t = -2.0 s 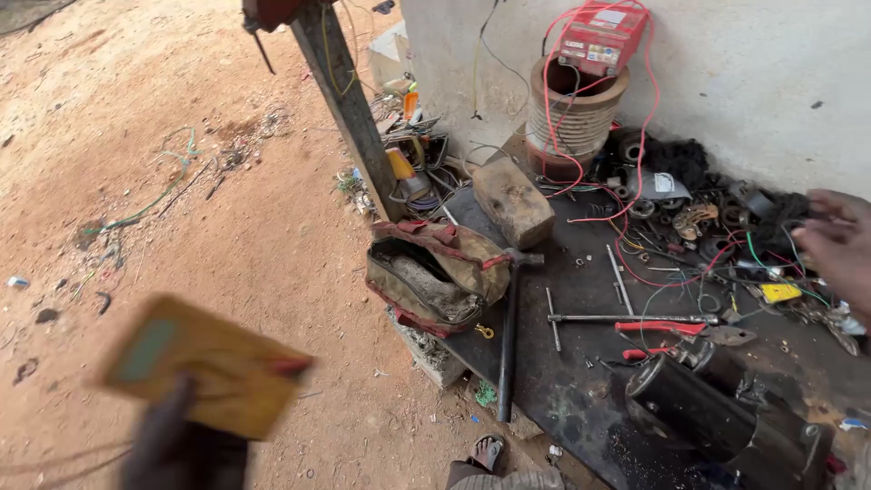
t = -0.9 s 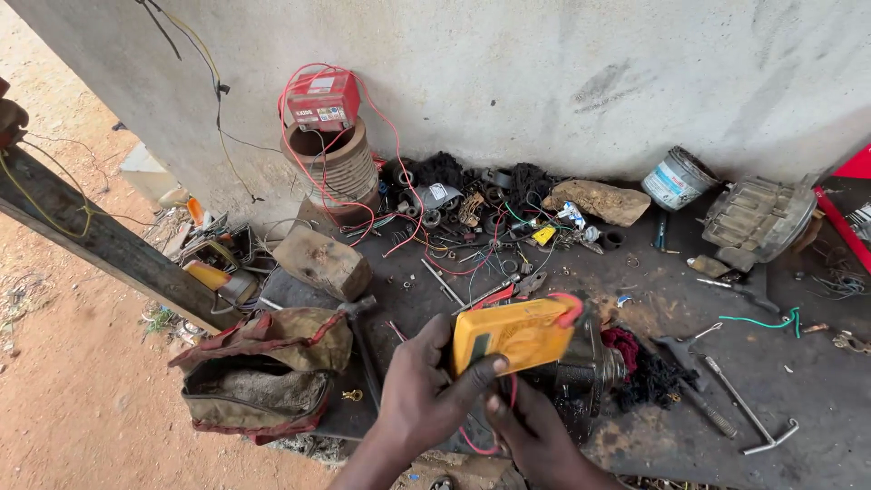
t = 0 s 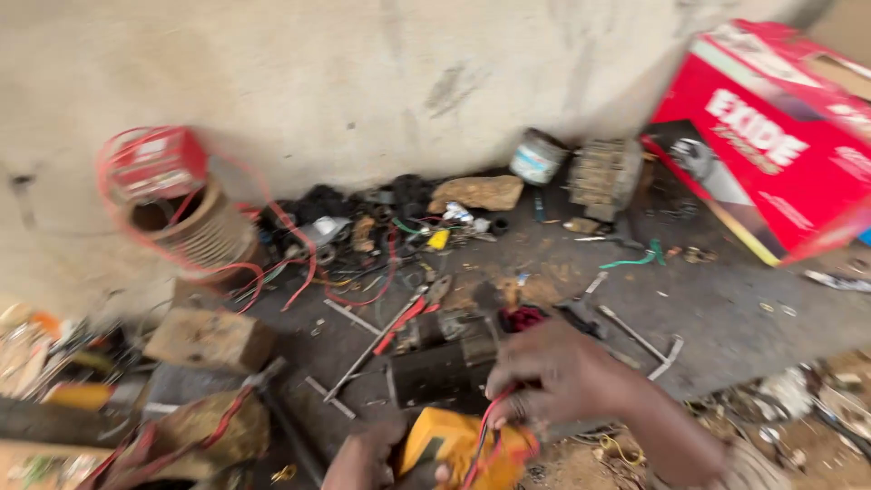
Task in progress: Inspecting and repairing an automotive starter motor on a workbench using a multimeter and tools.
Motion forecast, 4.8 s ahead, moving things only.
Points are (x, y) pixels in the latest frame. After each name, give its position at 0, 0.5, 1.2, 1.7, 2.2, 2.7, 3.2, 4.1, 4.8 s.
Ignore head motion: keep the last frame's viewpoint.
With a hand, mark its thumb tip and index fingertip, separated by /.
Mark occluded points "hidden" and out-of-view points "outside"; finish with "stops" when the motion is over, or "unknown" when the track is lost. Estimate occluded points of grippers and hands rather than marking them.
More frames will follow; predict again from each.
yellow multimeter with leads: (465, 452) (537, 425) (678, 317) (718, 318) (692, 308) stops
maroon and black yarn rag: (528, 321) (528, 321) (528, 321) (528, 321) (528, 321) (530, 333) (456, 305) (493, 362) (505, 356)
left hand: (442, 465)/(443, 418) (483, 441)/(478, 421) (428, 452)/(434, 449) (388, 436)/(400, 433) (353, 411)/(370, 415) (398, 431)/(334, 362) (344, 358)/(337, 346) (341, 363)/(365, 360) (345, 360)/(364, 361)
right hand: (496, 423)/(497, 399) (532, 452)/(495, 392) (658, 332)/(678, 309) (628, 288)/(655, 273) (473, 287)/(478, 289) (553, 357)/(544, 345) (509, 309)/(510, 266) (540, 384)/(505, 375) (534, 398)/(532, 404)

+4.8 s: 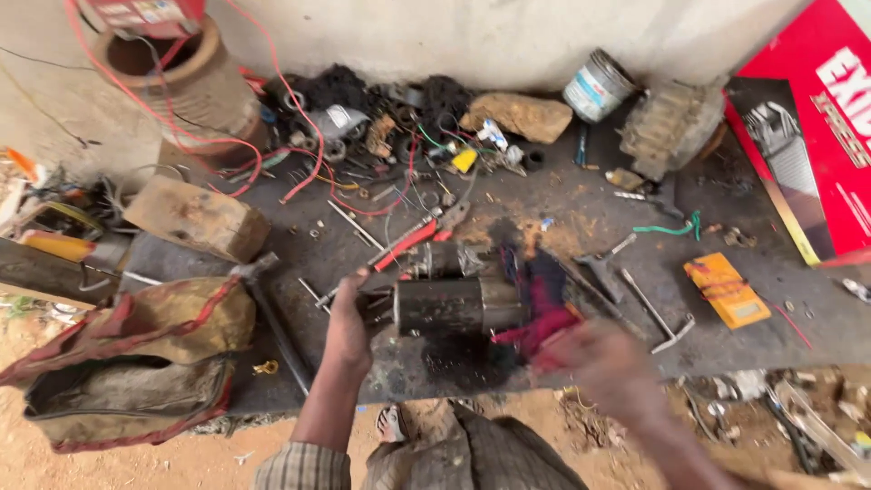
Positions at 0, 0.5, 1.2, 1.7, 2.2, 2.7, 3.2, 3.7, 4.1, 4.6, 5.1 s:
maroon and black yarn rag: (542, 310) (631, 319) (776, 334) (675, 287) (675, 287) (675, 287) (654, 298) (662, 290) (594, 231) stops
orange hacksaw blade: (573, 313) (573, 313) (573, 313) (586, 303) (643, 287) (670, 266) (715, 271) (730, 331) (665, 417) (689, 340) (568, 347)
left hand: (360, 278)/(378, 282) (369, 280)/(348, 270) (515, 411)/(513, 392) (476, 415)/(465, 388) (506, 442)/(486, 405) (623, 465)/(604, 421) (720, 304)/(699, 311) (728, 296)/(705, 301) (633, 197)/(627, 202) (676, 369)/(677, 359) (558, 379)/(532, 315)

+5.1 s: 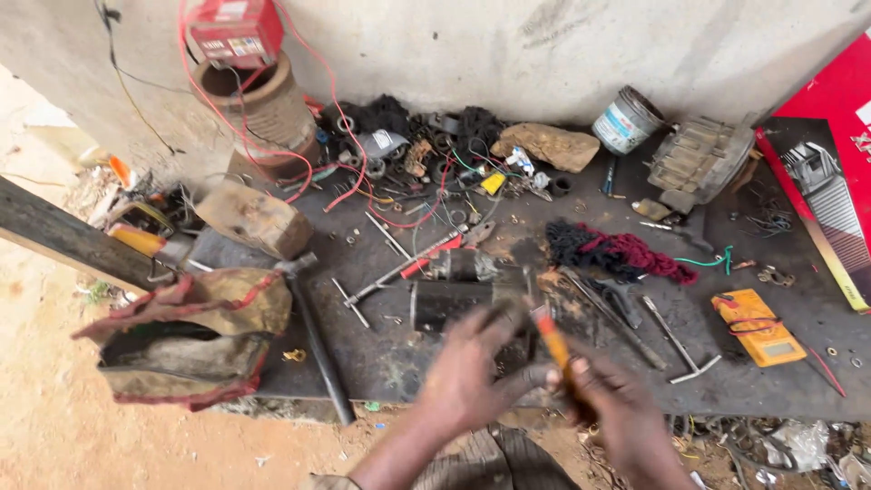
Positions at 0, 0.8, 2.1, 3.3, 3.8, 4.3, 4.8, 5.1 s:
orange hacksaw blade: (554, 343) (543, 315) (527, 333) (533, 341) (535, 353) (541, 325) (537, 344) (537, 363)
black starter motor: (463, 299) (475, 300) (468, 309) (472, 305) (476, 304) (475, 307) (479, 297) (481, 299)
left hand: (544, 372)/(525, 314) (474, 331)/(438, 245) (473, 335)/(440, 246) (471, 336)/(441, 244) (474, 334)/(441, 250) (475, 334)/(439, 251) (472, 326)/(437, 246) (474, 329)/(447, 235)
right hand: (578, 366)/(558, 348) (581, 345)/(564, 311) (561, 356)/(559, 337) (560, 358)/(557, 338) (557, 372)/(556, 353) (569, 345)/(580, 328) (557, 373)/(569, 354) (549, 391)/(561, 375)

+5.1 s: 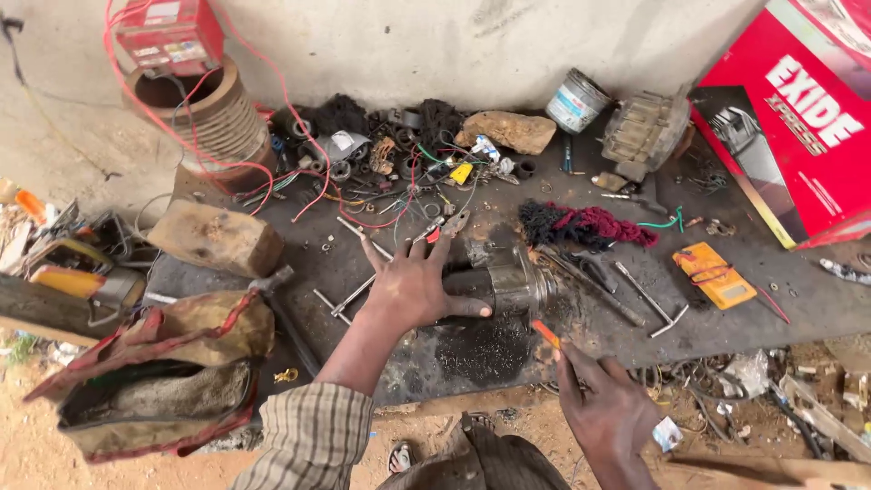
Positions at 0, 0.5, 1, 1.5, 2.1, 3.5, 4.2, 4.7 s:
orange hacksaw blade: (548, 336) (544, 340) (556, 333) (552, 313) (547, 305) (565, 224) hidden hidden
left hand: (488, 312)/(443, 224) (486, 322)/(448, 226) (490, 325)/(442, 236) (486, 323)/(442, 237) (486, 327)/(441, 236) (356, 314)/(344, 313) (446, 295)/(450, 304) (487, 273)/(432, 255)
right hand: (562, 361)/(570, 344) (555, 360)/(565, 348) (565, 357)/(577, 346) (557, 340)/(568, 331) (561, 330)/(572, 317) (569, 249)/(569, 236) (471, 260)/(469, 252) (524, 280)/(511, 241)

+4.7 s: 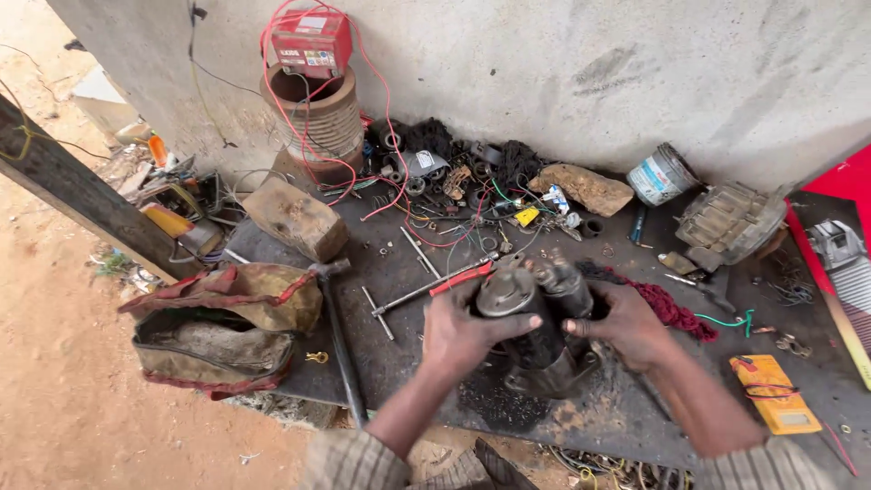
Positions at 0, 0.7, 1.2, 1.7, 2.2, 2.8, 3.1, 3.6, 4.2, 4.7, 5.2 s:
black starter motor: (536, 324) (520, 308) (522, 303) (513, 303) (510, 301) (508, 309) (512, 304) (512, 304) (515, 305) (518, 298) (553, 296)
left hand: (529, 318)/(480, 285) (522, 312)/(491, 264) (526, 325)/(493, 257) (525, 231)/(519, 214) (522, 237)/(506, 231) (521, 245)/(514, 228) (526, 241)/(516, 233) (528, 240)/(517, 233) (523, 242)/(519, 232) (519, 240)/(525, 225) (303, 321)/(286, 325)
right hand: (563, 334)/(560, 292) (541, 319)/(555, 289) (549, 312)/(561, 272) (568, 283)/(567, 255) (546, 281)/(563, 268) (548, 285)/(571, 269) (543, 282)/(569, 272) (551, 285)/(571, 269) (551, 286)/(574, 277) (544, 273)/(568, 267) unknown

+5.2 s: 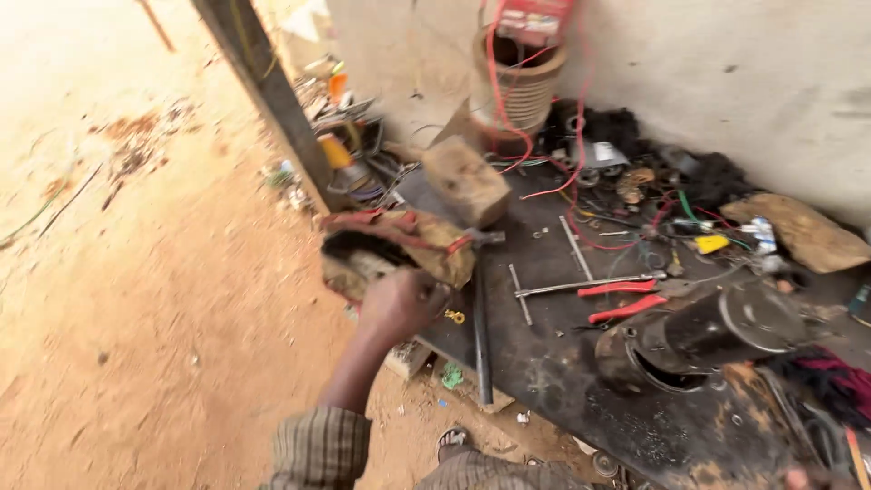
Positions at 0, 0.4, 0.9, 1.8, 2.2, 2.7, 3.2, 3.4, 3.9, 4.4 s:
canvas tool bag with red trim: (392, 256) (386, 270) (391, 269) (384, 257) (367, 264) (350, 246) (342, 260) (341, 251) (387, 267) (368, 283)
metal T-handle socket wrench: hidden hidden hidden (426, 271) (385, 267) (401, 330) (405, 319) (381, 284) (376, 306) (375, 337)
left hand: (455, 289)/(436, 288) (396, 284)/(389, 230) (390, 246)/(384, 241) (428, 226)/(439, 252) (395, 258)/(392, 278) (397, 334)/(388, 331) (400, 330)/(391, 328) (378, 301)/(376, 291) (361, 309)/(367, 309) (379, 349)/(376, 345)

